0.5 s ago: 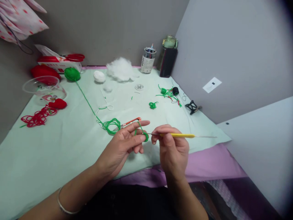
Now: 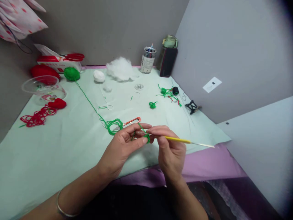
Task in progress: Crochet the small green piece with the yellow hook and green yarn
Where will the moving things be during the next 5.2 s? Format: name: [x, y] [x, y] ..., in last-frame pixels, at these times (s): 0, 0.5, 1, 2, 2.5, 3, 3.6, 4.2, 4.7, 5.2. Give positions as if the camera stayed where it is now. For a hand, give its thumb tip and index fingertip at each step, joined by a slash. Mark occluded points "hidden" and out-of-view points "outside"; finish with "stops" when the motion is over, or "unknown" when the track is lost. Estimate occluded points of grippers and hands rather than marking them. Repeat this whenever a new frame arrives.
yellow-handled crochet hook: [177, 139] [179, 132] [181, 160] [163, 158] [176, 138] [181, 131] [187, 141] [176, 133] [186, 140] [185, 136]
left hand: [151, 137]/[152, 126] [147, 135]/[150, 126] [147, 135]/[147, 127] [151, 134]/[148, 121] [150, 136]/[150, 126] [147, 136]/[151, 128] [147, 135]/[150, 127] [149, 136]/[152, 128] [147, 136]/[150, 128] [147, 136]/[149, 132]
right hand: [159, 135]/[151, 134] [167, 132]/[156, 133] [158, 149]/[149, 141] [149, 141]/[142, 135] [157, 132]/[151, 131] [169, 131]/[159, 133] [167, 136]/[159, 137] [165, 131]/[155, 130] [167, 137]/[157, 137] [171, 134]/[159, 134]

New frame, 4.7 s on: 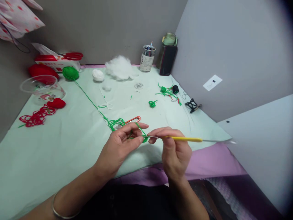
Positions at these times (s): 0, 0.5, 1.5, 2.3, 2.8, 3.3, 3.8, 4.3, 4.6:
yellow-handled crochet hook: [185, 139] [184, 135] [157, 172] [175, 148] [181, 135] [187, 137] [187, 152] [182, 156] [159, 168]
left hand: [146, 135]/[149, 127] [146, 135]/[148, 131] [150, 137]/[148, 122] [146, 131]/[147, 122] [149, 137]/[150, 126] [147, 133]/[150, 128] [146, 134]/[148, 128] [149, 134]/[147, 124] [149, 132]/[148, 122]
right hand: [167, 136]/[156, 136] [170, 133]/[158, 133] [147, 145]/[140, 140] [155, 137]/[150, 133] [163, 132]/[156, 130] [169, 134]/[159, 135] [162, 144]/[152, 141] [159, 145]/[149, 140] [147, 145]/[141, 139]

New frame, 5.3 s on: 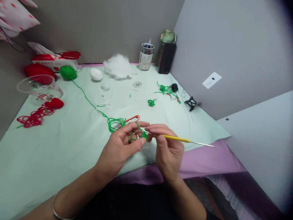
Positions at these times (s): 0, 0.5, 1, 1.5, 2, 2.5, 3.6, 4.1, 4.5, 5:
yellow-handled crochet hook: [176, 139] [184, 140] [175, 133] [183, 138] [184, 134] [183, 144] [177, 153] [178, 136] [178, 137] [177, 138]
small green crochet piece: [145, 136] [139, 130] [144, 135] [143, 137] [144, 136] [143, 136] [144, 134] [145, 137] [143, 138] [146, 136]
left hand: [148, 136]/[148, 122] [145, 129]/[146, 121] [146, 134]/[145, 121] [145, 134]/[147, 126] [147, 133]/[147, 123] [145, 132]/[146, 126] [148, 133]/[144, 124] [146, 134]/[145, 120] [150, 137]/[148, 118] [152, 137]/[151, 122]
right hand: [158, 133]/[151, 133] [162, 133]/[156, 130] [158, 130]/[152, 129] [163, 134]/[154, 132] [167, 132]/[158, 131] [161, 138]/[153, 135] [151, 142]/[147, 138] [160, 132]/[154, 133] [161, 135]/[154, 134] [159, 132]/[153, 131]

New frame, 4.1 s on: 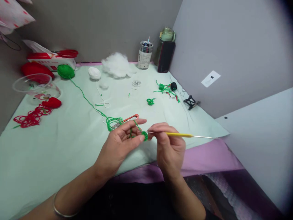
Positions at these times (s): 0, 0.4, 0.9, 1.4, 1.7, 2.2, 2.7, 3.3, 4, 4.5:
yellow-handled crochet hook: [178, 134] [178, 136] [176, 137] [179, 132] [179, 141] [183, 135] [182, 136] [183, 137] stops
small green crochet piece: [145, 136] [143, 137] [146, 135] [140, 129] [141, 130] [140, 131] stops
left hand: [146, 133]/[145, 119] [149, 136]/[148, 117] [151, 136]/[150, 121] [145, 125]/[144, 117] [145, 125]/[145, 119] [144, 127]/[143, 125] [145, 127]/[143, 126] stops

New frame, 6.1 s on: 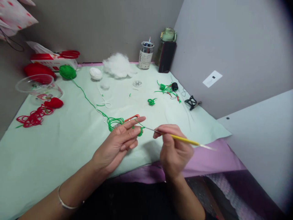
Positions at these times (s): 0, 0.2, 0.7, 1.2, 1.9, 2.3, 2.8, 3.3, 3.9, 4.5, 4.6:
yellow-handled crochet hook: [183, 139] [174, 133] [173, 132] [172, 140] [180, 129] [179, 157] [184, 144] [161, 157] [174, 132] [166, 126] [167, 126]
small green crochet piece: [140, 131] [145, 134] [142, 131] [144, 138] [143, 137] [143, 134] [142, 132] [142, 132] [144, 134] [145, 130] [145, 131]
left hand: [148, 127]/[149, 120] [151, 132]/[147, 116] [147, 130]/[147, 119] [151, 131]/[148, 120] [148, 134]/[147, 119] [145, 133]/[144, 119] [148, 130]/[147, 120] [149, 129]/[149, 119] [148, 133]/[145, 119] [149, 132]/[147, 117] [148, 130]/[146, 117]
right hand: [161, 133]/[155, 129] [157, 128]/[150, 128] [154, 129]/[149, 127] [152, 134]/[146, 130] [165, 130]/[158, 133] [157, 143]/[146, 142] [162, 136]/[153, 133] [148, 138]/[143, 132] [155, 130]/[150, 128] [156, 125]/[151, 124] [155, 126]/[151, 126]

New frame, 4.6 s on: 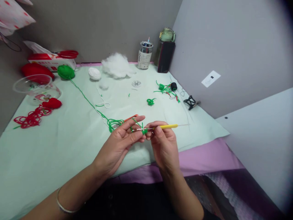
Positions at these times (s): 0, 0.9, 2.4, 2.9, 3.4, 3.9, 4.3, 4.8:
yellow-handled crochet hook: [167, 126] [166, 162] [155, 169] [176, 136] [168, 136] [168, 130] [145, 145] [133, 147]
small green crochet piece: [144, 131] [144, 132] [146, 135] [144, 135] [144, 136] [132, 132] [113, 133] [90, 144]
loose green yarn strand: [115, 125] [115, 124] [116, 125] [115, 124] [113, 125] [103, 123] [82, 121] [66, 126]
left hand: [147, 130]/[146, 117] [144, 129]/[146, 121] [149, 133]/[148, 122] [149, 133]/[148, 119] [150, 135]/[145, 118] [138, 130]/[138, 117] [115, 130]/[114, 112] [91, 142]/[94, 118]
right hand: [155, 126]/[150, 126] [149, 142]/[143, 136] [146, 141]/[139, 138] [155, 132]/[148, 129] [150, 132]/[144, 130] [148, 127]/[141, 125] [126, 135]/[113, 133] [115, 142]/[102, 142]

